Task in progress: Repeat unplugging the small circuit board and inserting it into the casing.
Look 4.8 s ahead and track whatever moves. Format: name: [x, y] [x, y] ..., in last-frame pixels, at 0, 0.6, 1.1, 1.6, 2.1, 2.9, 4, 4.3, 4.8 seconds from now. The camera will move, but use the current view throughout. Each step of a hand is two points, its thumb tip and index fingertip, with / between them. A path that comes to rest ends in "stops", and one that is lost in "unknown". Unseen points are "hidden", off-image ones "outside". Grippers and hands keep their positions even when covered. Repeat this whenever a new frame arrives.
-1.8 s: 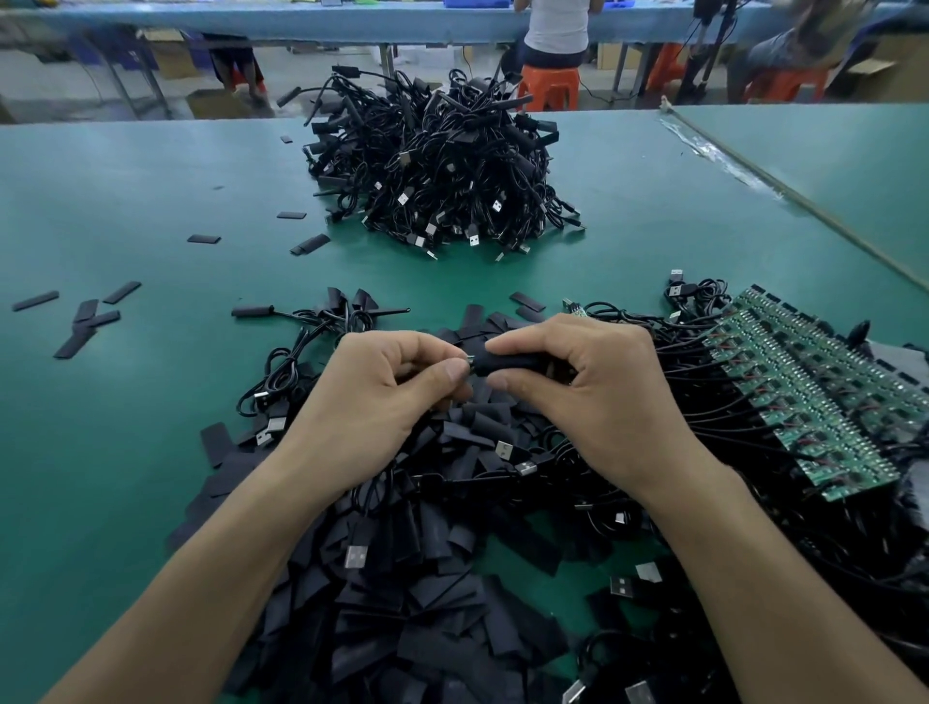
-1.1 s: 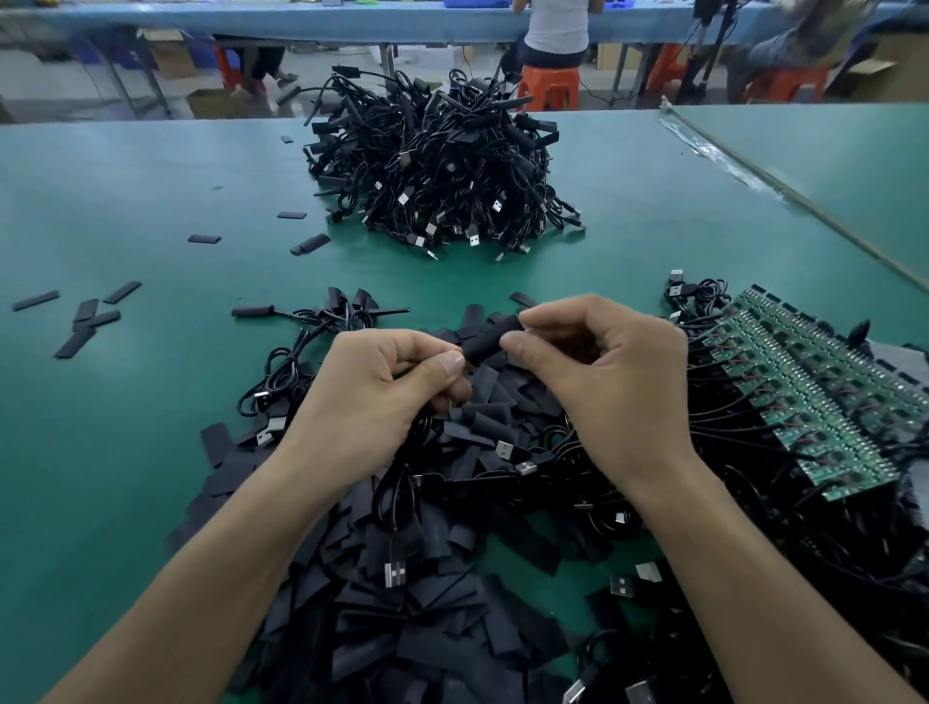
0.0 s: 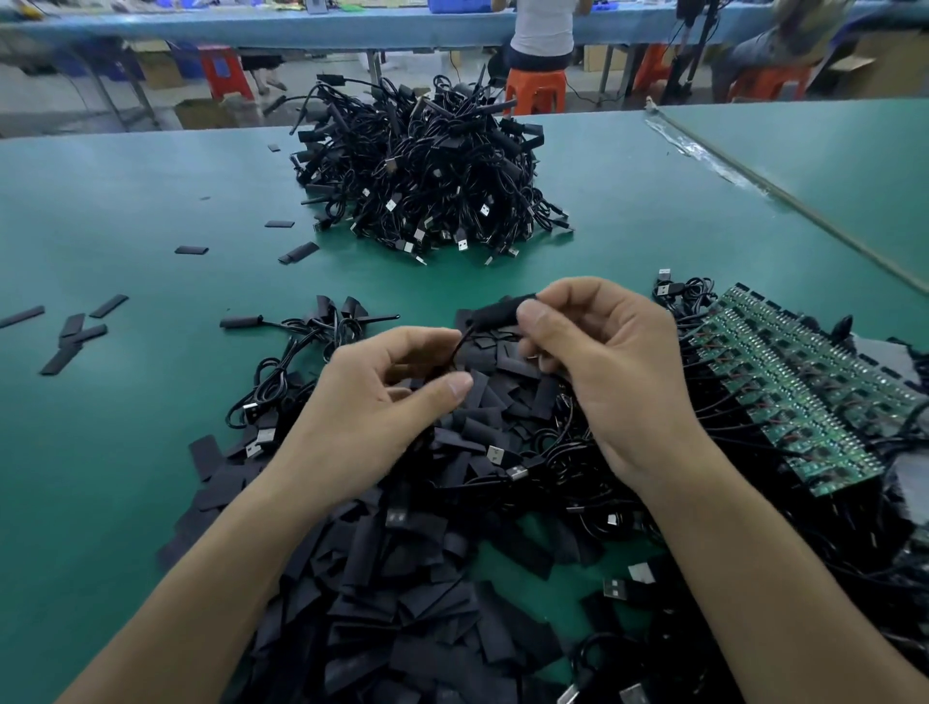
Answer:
black sleeve casing: [501, 312] [453, 307] [413, 302] stops
black USB cable with small circuit board: [414, 447] [340, 330] [342, 333] stops
black USB cable with small circuit board: hidden [578, 358] [575, 383] [582, 389] [457, 415] [389, 368] [412, 412] stops
left hand: [468, 381]/[466, 343] [353, 346]/[306, 299] [416, 362]/[422, 349] [442, 375]/[453, 371] [439, 329]/[468, 342] [425, 333]/[436, 340] [437, 368]/[453, 379] [428, 358]/[448, 364] [435, 355]/[461, 369]
right hand: [519, 312]/[530, 314] [572, 358]/[587, 308] [578, 375]/[583, 358] [565, 338]/[567, 341] [443, 389]/[433, 348] [487, 425]/[497, 419] [483, 383]/[494, 355] [493, 367]/[500, 357] [487, 385]/[489, 355]

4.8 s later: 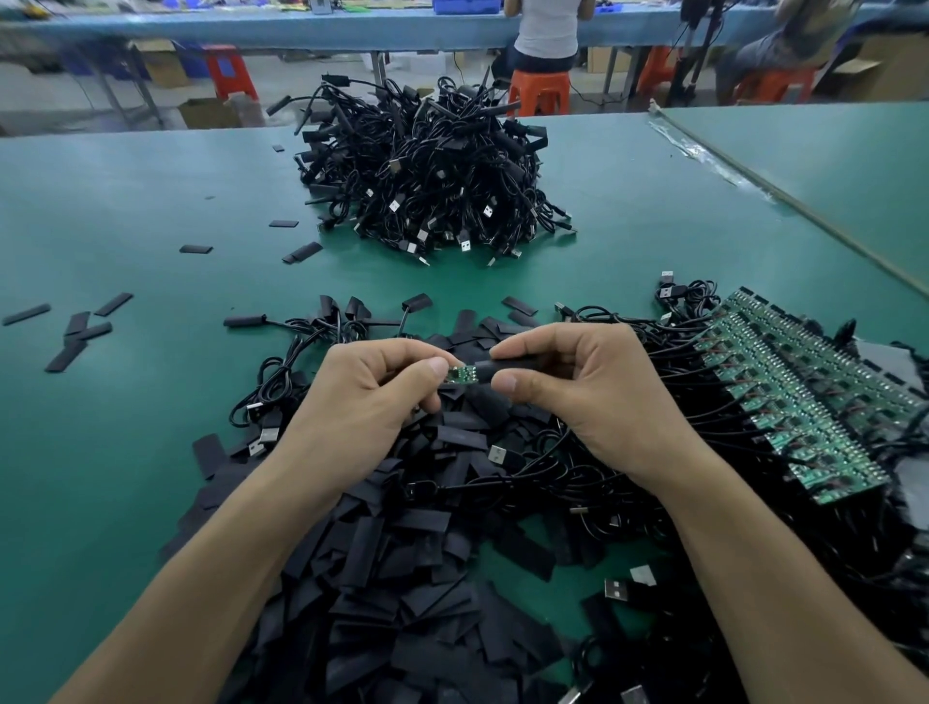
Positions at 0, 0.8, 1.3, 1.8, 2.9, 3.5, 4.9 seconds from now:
black USB cable with small circuit board: [414, 414] [419, 422] [422, 429] [423, 431] [428, 434] [444, 421] hidden
black sleeve casing: [507, 370] [499, 366] [503, 374] [502, 379] [483, 345] [501, 341] hidden
green circuit board panel with cables: [790, 409] [790, 409] [790, 409] [790, 409] [790, 409] [790, 409] [774, 393]
left hand: [439, 356]/[464, 370] [453, 364]/[463, 389] [456, 377]/[474, 382] [453, 382]/[475, 389] [462, 374]/[489, 386] [478, 392]/[479, 378] [439, 391]/[440, 369]
right hand: [490, 386]/[493, 356] [480, 381]/[488, 356] [482, 389]/[486, 358] [483, 390]/[480, 357] [474, 361]/[496, 318] [513, 330]/[515, 312] [557, 341]/[549, 313]

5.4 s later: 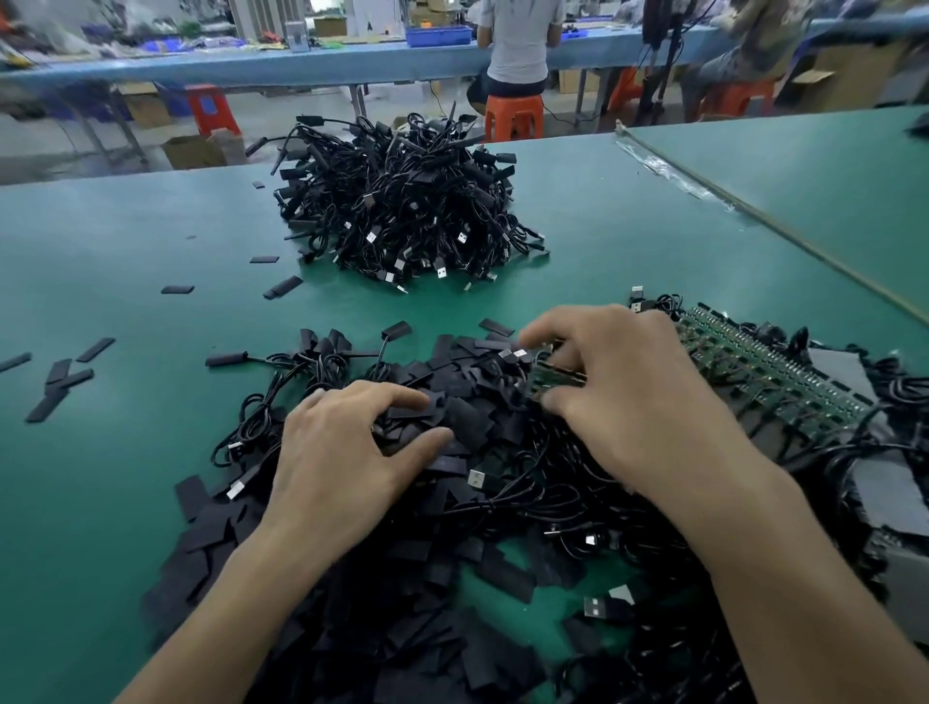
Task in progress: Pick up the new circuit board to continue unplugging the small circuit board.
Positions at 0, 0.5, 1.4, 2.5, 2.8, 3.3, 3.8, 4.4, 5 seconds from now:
green circuit board panel with cables: [624, 396] [504, 365] [430, 332] [406, 330] [405, 329] [412, 333] [424, 335] [411, 344] [486, 389]
green circuit board panel with cables: [772, 377] [772, 377] [772, 377] [772, 377] [674, 370] [593, 252] [642, 352] stops
left hand: [455, 428]/[433, 399] [444, 386]/[444, 378] [395, 344]/[388, 341] [351, 327]/[368, 340] [357, 334]/[366, 342] [359, 334]/[372, 349] [372, 333]/[383, 351] [353, 329]/[368, 353] [448, 374]/[444, 380]
right hand: [551, 391]/[506, 340] [477, 382]/[502, 372] [503, 313]/[510, 303] [557, 352]/[576, 328] [561, 367]/[538, 313] [591, 266]/[601, 205] [622, 317]/[639, 309] [517, 393]/[531, 356] [503, 297]/[479, 326]

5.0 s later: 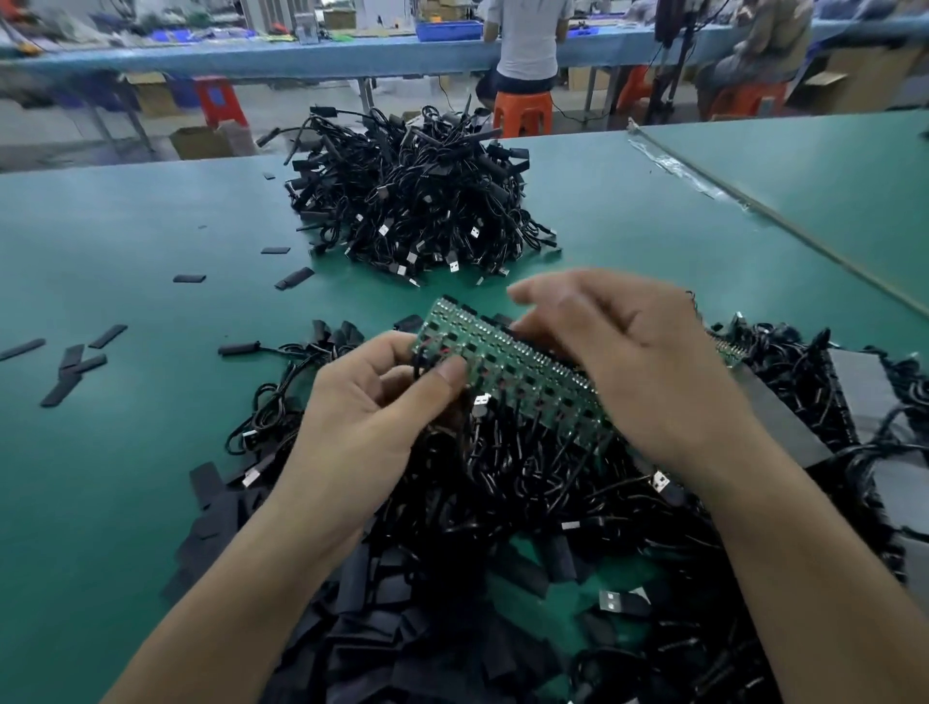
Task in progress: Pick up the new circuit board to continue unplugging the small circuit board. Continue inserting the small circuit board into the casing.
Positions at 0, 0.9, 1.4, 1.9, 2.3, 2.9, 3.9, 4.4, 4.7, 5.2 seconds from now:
green circuit board panel with cables: [515, 377] [575, 449] [554, 441] [642, 375] [662, 389] [664, 369] [681, 429] [716, 446] stops
black USB cable with small circuit board: hidden [464, 463] [449, 453] [421, 378] [376, 362] [423, 397] [409, 408] [381, 409] [342, 393] [376, 469]
left hand: [470, 364]/[464, 371] [488, 396]/[492, 399] [484, 401]/[466, 404] [325, 298]/[343, 325] [238, 285]/[257, 310] [376, 314]/[370, 366] [360, 338]/[389, 336] [325, 317]/[355, 310] [261, 311]/[303, 305] [368, 344]/[380, 358]
right hand: [529, 287]/[503, 316] [485, 385]/[502, 411] [479, 380]/[478, 403] [598, 271]/[594, 303] [593, 291]/[588, 326] [635, 250]/[625, 284] [585, 367]/[600, 380] [448, 491]/[436, 451] [506, 465]/[512, 431] [446, 484]/[444, 461]

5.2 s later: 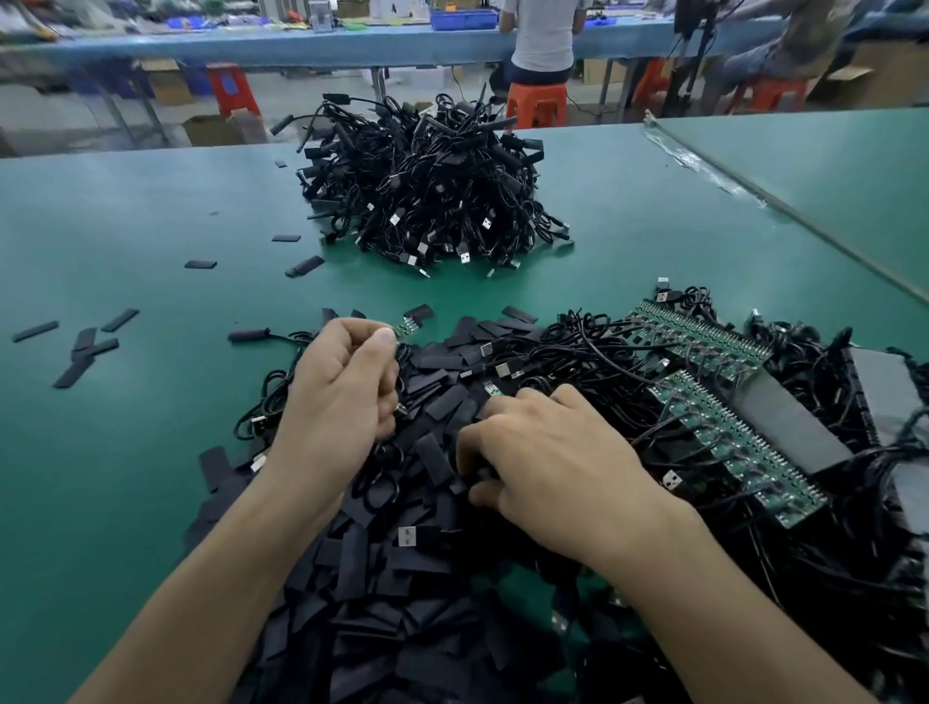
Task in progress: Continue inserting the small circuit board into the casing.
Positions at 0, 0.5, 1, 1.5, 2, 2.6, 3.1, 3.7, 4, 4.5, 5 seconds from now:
black USB cable with small circuit board: [385, 457] [383, 479] [398, 451] [410, 437] [417, 438] [413, 431] [422, 440] [419, 440] [419, 438] [419, 434] [456, 369]
black sleeve casing: [479, 473] [493, 359] [509, 358] [513, 367] [504, 381] [523, 359] [513, 372] [505, 368] [488, 349] [474, 352] [539, 301]
left hand: [379, 332]/[390, 346] [427, 344]/[440, 367] [426, 342]/[437, 369] [429, 344]/[443, 375] [439, 349]/[454, 380] [441, 346]/[449, 373] [453, 380]/[469, 379] [456, 380]/[469, 382] [453, 370]/[461, 375] [448, 370]/[456, 377] [458, 367]/[455, 405]
right hand: [454, 474]/[452, 452] [478, 380]/[477, 350] [485, 380]/[487, 340] [491, 382]/[489, 358] [482, 408]/[475, 362] [493, 376]/[495, 349] [484, 391]/[480, 357] [479, 391]/[480, 337] [492, 348]/[504, 311] [494, 344]/[490, 310] [558, 302]/[567, 283]

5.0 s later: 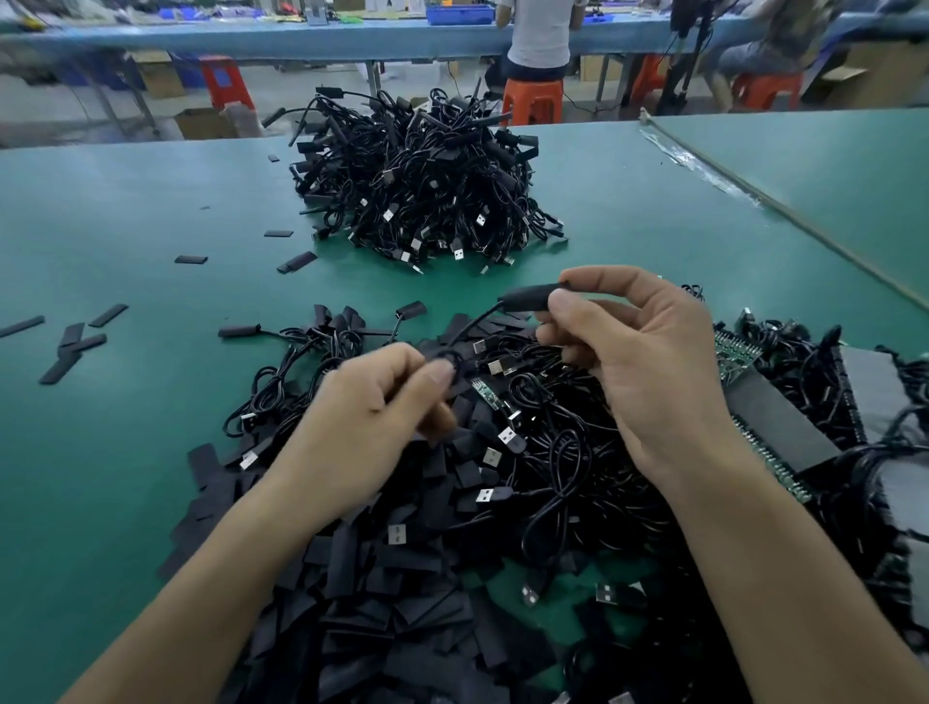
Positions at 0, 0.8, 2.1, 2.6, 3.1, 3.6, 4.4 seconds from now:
green circuit board panel with cables: [740, 440] [721, 411] [576, 425] [576, 433] [576, 436] [566, 445] [650, 460]
black USB cable with small circuit board: [447, 366] [355, 361] [336, 366] stops
small green circuit board piece with cables: hidden hidden [502, 392] [503, 398] [504, 403] [493, 416] [480, 374]
left hand: [450, 364]/[447, 402] [374, 376]/[364, 322] [499, 402]/[505, 402] [502, 404]/[500, 419] [512, 406]/[494, 434] [497, 396]/[475, 432] [504, 391]/[464, 394]
right hand: [550, 299]/[559, 280] [619, 386]/[611, 331] [501, 386]/[510, 403] [506, 396]/[511, 412] [502, 407]/[518, 419] [501, 402]/[502, 421] [501, 341]/[503, 358]

